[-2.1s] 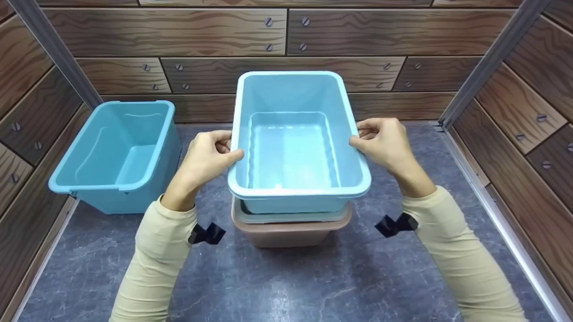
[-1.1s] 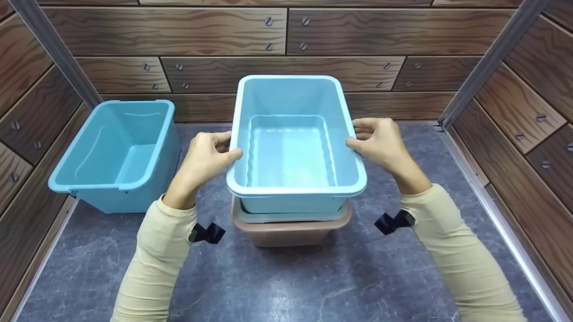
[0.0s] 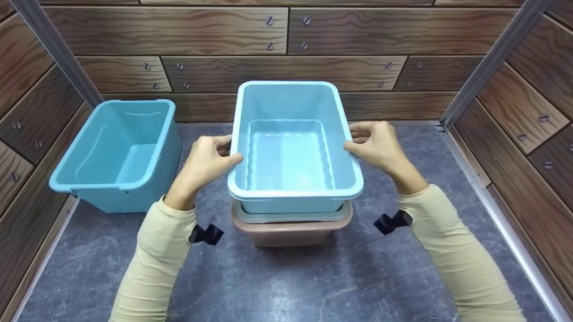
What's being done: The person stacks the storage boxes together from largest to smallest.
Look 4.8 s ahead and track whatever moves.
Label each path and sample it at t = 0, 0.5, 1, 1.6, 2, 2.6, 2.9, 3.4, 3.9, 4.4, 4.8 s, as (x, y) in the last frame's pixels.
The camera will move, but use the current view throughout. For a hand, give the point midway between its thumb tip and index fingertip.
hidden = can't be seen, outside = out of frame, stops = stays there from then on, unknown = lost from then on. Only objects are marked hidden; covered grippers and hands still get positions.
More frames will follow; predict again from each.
light blue plastic storage box: (292, 144) (292, 145) (291, 146) (291, 149) (290, 150) (290, 151) stops
left hand: (248, 150) (249, 149) (247, 151) (249, 153) (248, 154) (248, 157) (249, 158) (249, 159) (249, 161) stops
right hand: (351, 142) (351, 143) (350, 145) (350, 147) (349, 149) (349, 151) (350, 150) (350, 150) stops

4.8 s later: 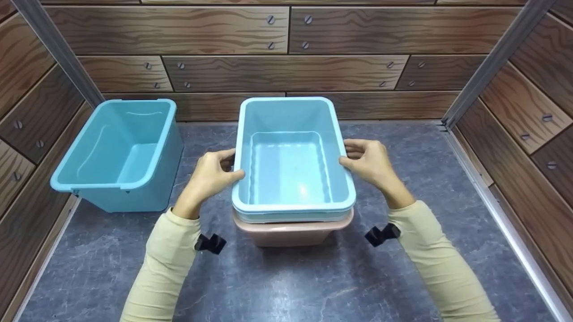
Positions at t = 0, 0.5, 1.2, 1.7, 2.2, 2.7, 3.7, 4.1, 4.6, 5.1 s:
left hand: (250, 164) (251, 166) (251, 167) (252, 169) (252, 167) (243, 168) (207, 177) (193, 183) (172, 193) (155, 198)
right hand: (349, 154) (349, 156) (348, 160) (347, 160) (347, 160) (351, 158) (315, 177) (292, 189) (273, 198) (255, 206)

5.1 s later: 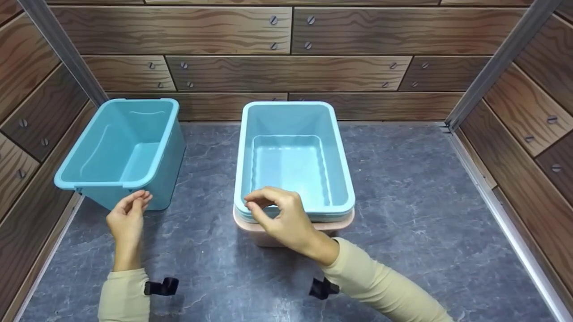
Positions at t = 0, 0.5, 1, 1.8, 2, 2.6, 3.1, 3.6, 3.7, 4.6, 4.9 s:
left hand: (157, 197) (146, 200) (139, 202) (127, 203) (122, 202) (106, 197) (106, 191) (108, 187) (109, 187) (120, 191) (108, 192)
right hand: (255, 206) (246, 215) (232, 236) (224, 251) stops

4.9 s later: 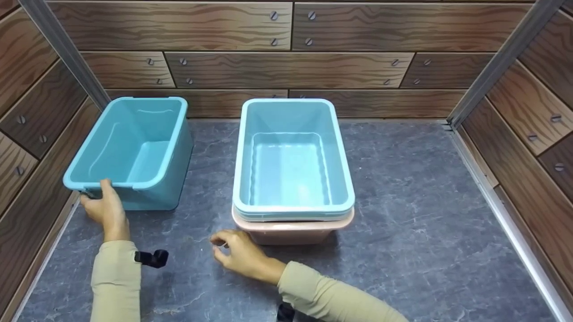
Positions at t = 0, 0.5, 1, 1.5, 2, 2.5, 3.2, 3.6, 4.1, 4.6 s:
teal plastic storage box: (133, 149) (133, 149) (136, 150) (147, 152) (149, 153) (148, 152) (156, 155) (165, 156) stops
left hand: (107, 190) (102, 185) (106, 185) (117, 187) (112, 188) (114, 193) (121, 194) (129, 195) stops

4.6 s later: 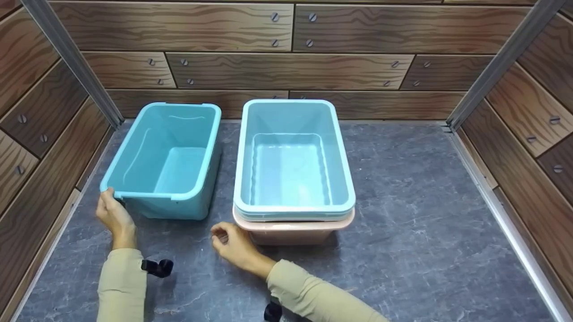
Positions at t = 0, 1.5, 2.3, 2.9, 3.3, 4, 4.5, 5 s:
teal plastic storage box: (167, 157) (169, 157) (177, 163) stops
left hand: (128, 196) (130, 199) (138, 205) (135, 197) (132, 189) stops
right hand: (224, 239) (214, 210) (222, 215) (227, 208) (228, 201) (229, 193) stops

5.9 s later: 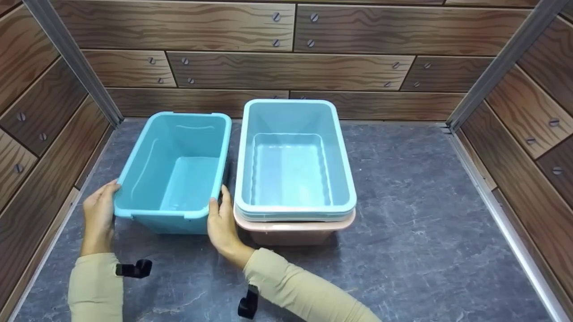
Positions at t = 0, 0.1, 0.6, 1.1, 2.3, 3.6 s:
teal plastic storage box: (176, 170) (176, 170) (176, 169) (175, 170) (168, 165) (160, 159)
left hand: (132, 185) (132, 185) (132, 186) (134, 183) (126, 181) (112, 177)

